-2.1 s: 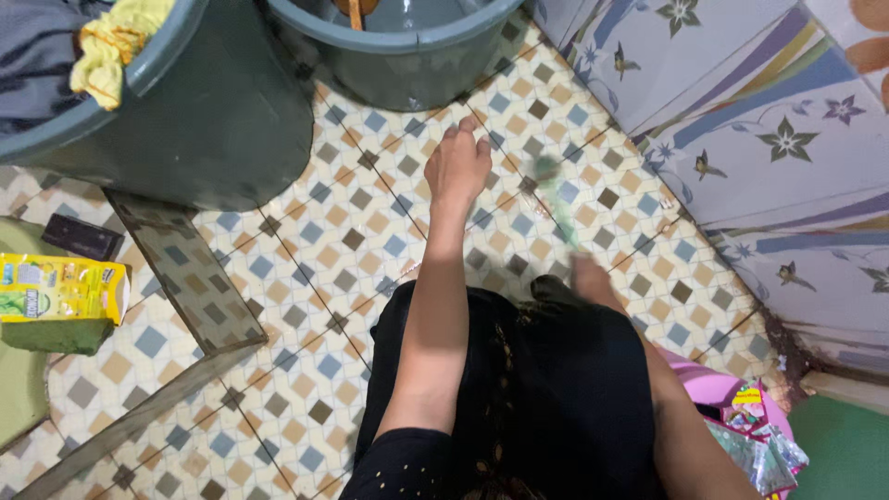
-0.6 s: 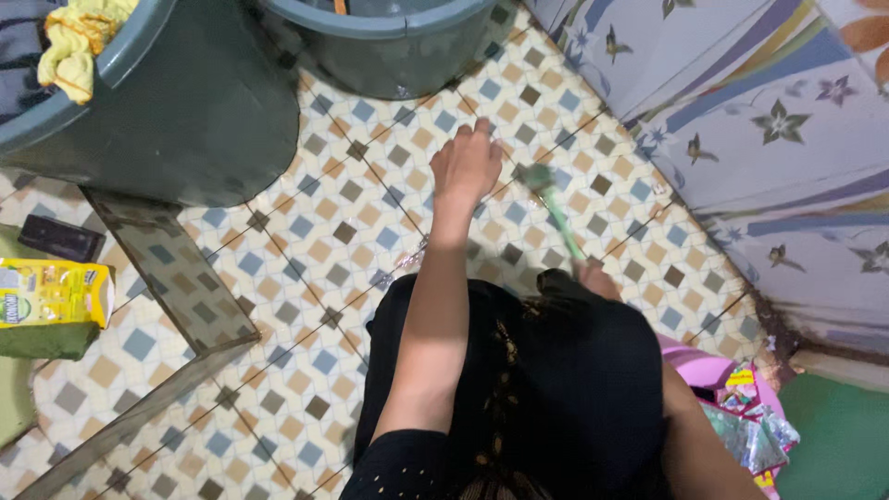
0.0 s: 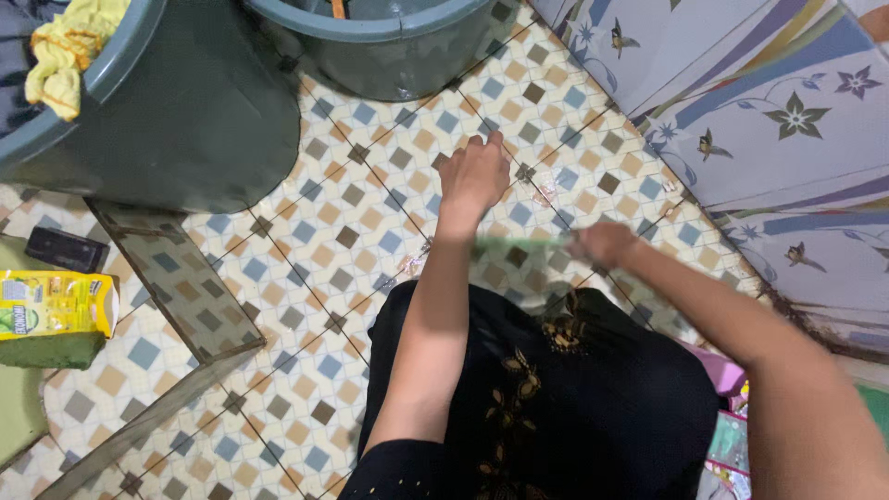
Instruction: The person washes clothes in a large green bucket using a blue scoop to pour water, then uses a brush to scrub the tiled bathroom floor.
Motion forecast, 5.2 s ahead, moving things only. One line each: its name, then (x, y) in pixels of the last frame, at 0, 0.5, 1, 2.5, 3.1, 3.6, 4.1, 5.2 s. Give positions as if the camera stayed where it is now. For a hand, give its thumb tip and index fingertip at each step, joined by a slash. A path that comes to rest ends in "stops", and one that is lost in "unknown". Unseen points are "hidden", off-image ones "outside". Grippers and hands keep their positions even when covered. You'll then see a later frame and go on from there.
green long-handled scrub brush: (517, 246) (527, 221) (594, 184) (614, 179) (560, 241) (545, 273) (679, 197) (500, 249)
left hand: (500, 163)/(494, 142) (511, 162)/(502, 144) (549, 165)/(542, 141) (551, 158)/(543, 130) (547, 159)/(536, 135) (556, 160)/(545, 134) (558, 166)/(551, 141) (552, 171)/(545, 149)
right hand: (565, 248)/(579, 255) (549, 257)/(551, 240) (617, 233)/(639, 227) (636, 215)/(651, 220) (615, 267)/(623, 274) (593, 300)/(600, 304) (687, 239)/(702, 248) (552, 271)/(548, 268)

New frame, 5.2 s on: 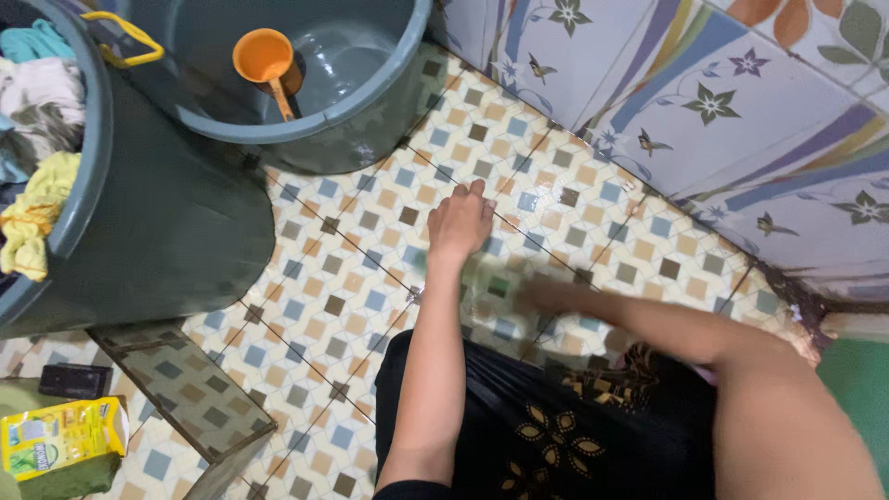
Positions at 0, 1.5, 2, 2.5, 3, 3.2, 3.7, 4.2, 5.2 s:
green long-handled scrub brush: (479, 279) (527, 202) (522, 163) (524, 129) (537, 131) (480, 185) (615, 175) (586, 155) (581, 149)
left hand: (490, 205)/(480, 186) (457, 204)/(445, 189) (438, 209)/(428, 192) (432, 205)/(423, 193) (436, 206)/(426, 191) (440, 205)/(429, 191) (460, 203)/(449, 188) (470, 202)/(459, 186) (501, 256)/(452, 211)
right hand: (533, 289)/(530, 287) (541, 258)/(543, 258) (552, 203)/(549, 198) (531, 174)/(540, 180) (542, 177)/(553, 188) (512, 218)/(517, 229) (637, 204)/(649, 214) (612, 195)/(615, 194) (605, 181)/(610, 183)

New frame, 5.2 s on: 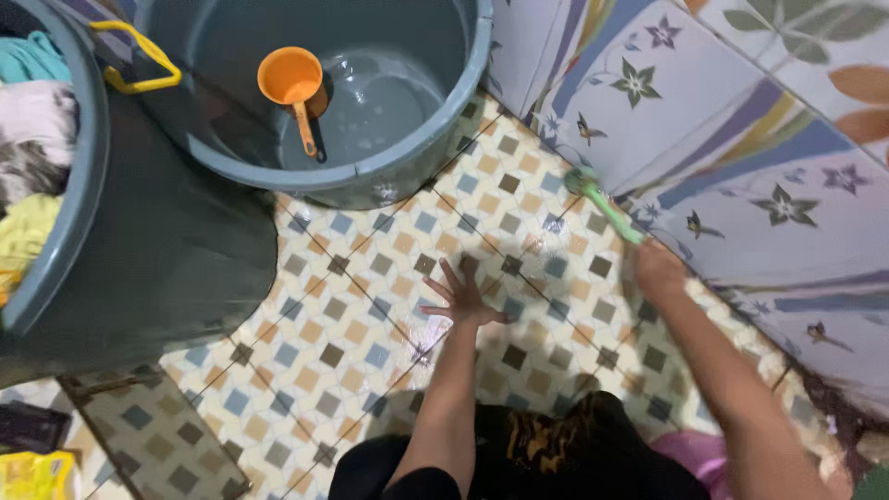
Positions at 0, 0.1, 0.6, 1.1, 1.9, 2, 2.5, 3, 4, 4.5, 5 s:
green long-handled scrub brush: (611, 214) (572, 189) (572, 189) (556, 171) (605, 231) (598, 219) (499, 127) (616, 239) (532, 233) (629, 308) (628, 294)
left hand: (513, 323)/(464, 264) (509, 321)/(465, 258) (508, 318)/(463, 252) (508, 315)/(461, 248) (507, 316)/(459, 249) (507, 315)/(459, 248) (505, 314)/(460, 248) (510, 315)/(461, 249) (506, 311)/(458, 248) (468, 308)/(465, 272) (379, 290)/(378, 260)
right hand: (635, 254)/(639, 254) (596, 229)/(599, 230) (595, 228)/(600, 228) (578, 212)/(582, 215) (613, 282)/(619, 284) (613, 265)/(618, 268) (512, 165)/(519, 171) (631, 279)/(643, 283) (559, 275)/(562, 272) (646, 355)/(647, 355) (646, 346)/(653, 345)

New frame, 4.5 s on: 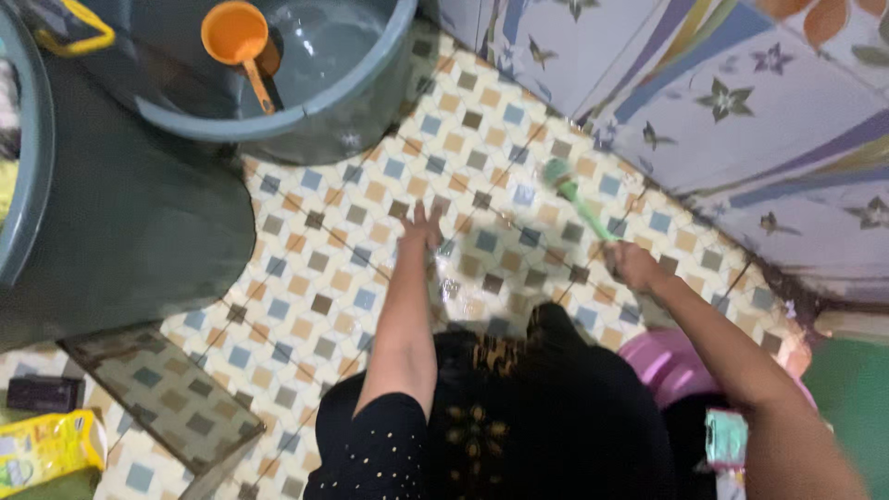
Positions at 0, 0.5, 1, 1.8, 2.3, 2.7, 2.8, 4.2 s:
green long-handled scrub brush: (588, 215) (586, 197) (487, 266) (371, 251) (328, 342) (340, 260) (342, 257) (346, 242)
left hand: (443, 238)/(436, 207) (355, 227)/(351, 201) (336, 341)/(314, 317) (297, 399)/(273, 376) (267, 430)/(246, 420) (70, 479)/(15, 478) (88, 436)/(47, 424) (592, 284)/(590, 270)
right hand: (607, 256)/(609, 258) (606, 247)/(613, 247) (517, 283)/(526, 279) (401, 284)/(394, 280) (346, 349)/(362, 343) (364, 295)/(362, 277) (383, 286)/(379, 269) (679, 363)/(661, 336)

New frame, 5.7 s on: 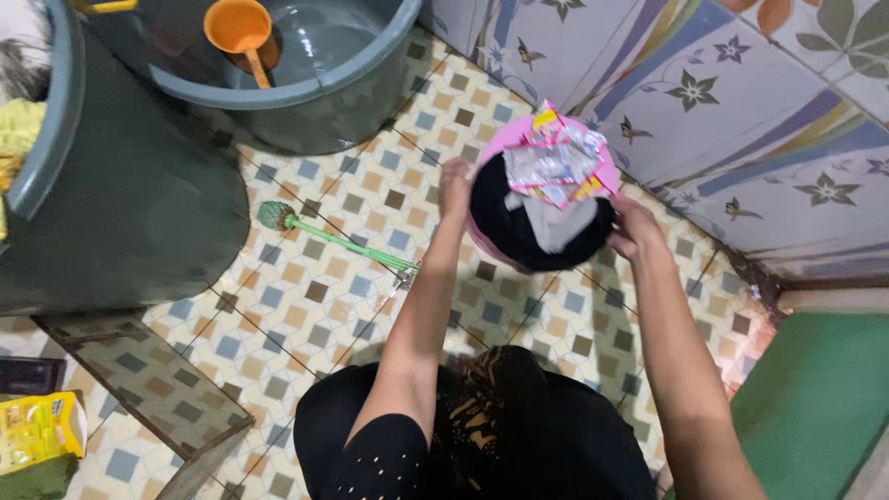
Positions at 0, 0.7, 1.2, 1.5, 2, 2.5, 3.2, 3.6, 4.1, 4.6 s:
pink bin with black cloth and wrappers: (543, 190) (484, 99) (478, 94) (478, 97) (468, 101) stops
yellow soap pouch: (38, 429) (38, 429) (38, 429) (38, 429) (38, 429) (9, 435) (182, 310) (412, 71) (479, 54) (479, 54)
green scouring pad: (36, 481) (36, 481) (36, 481) (36, 481) (36, 481) outside (125, 377) (250, 193) (343, 164) (445, 60)
left hand: (466, 165)/(467, 162) (473, 149)/(442, 129) (464, 134)/(439, 117) (429, 145)/(415, 120) (146, 322)/(142, 314) (15, 458)/outside (137, 381)/(70, 379) (270, 207)/(218, 177) (343, 172)/(310, 144) (302, 211)/(299, 198)
right hand: (614, 200)/(608, 194) (492, 121)/(531, 83) (499, 101)/(520, 67) (499, 99)/(516, 67) (282, 254)/(278, 247) (252, 321)/(255, 310) (210, 342)/(192, 297) (399, 96)/(393, 79) (432, 126)/(441, 96) (440, 98)/(438, 58)

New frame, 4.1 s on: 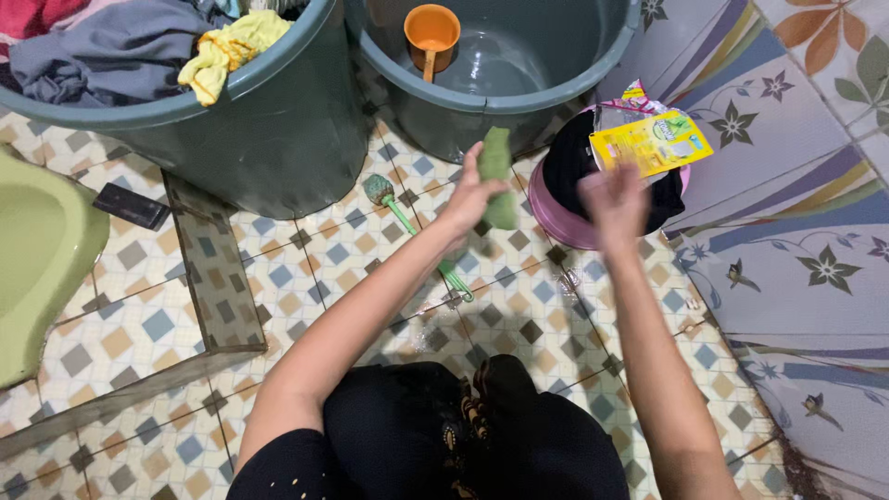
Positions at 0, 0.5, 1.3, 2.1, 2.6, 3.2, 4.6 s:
green long-handled scrub brush: (414, 233) (414, 233) (385, 248) (272, 426) (208, 441) (125, 416) hidden
green scouring pad: (496, 175) (633, 135) hidden hidden hidden hidden hidden
left hand: (504, 183)/(483, 145) (438, 195)/(439, 183) (309, 331)/(309, 323) (234, 452)/(231, 448) (204, 465)/(200, 463) (179, 458)/(173, 460) (149, 474)/(149, 467)
right hand: (596, 184)/(618, 163) (614, 164)/(634, 131) (429, 275)/(431, 262) (385, 368)/(378, 353) (282, 385)/(288, 364) (213, 377)/(239, 368) (12, 425)/(47, 415)

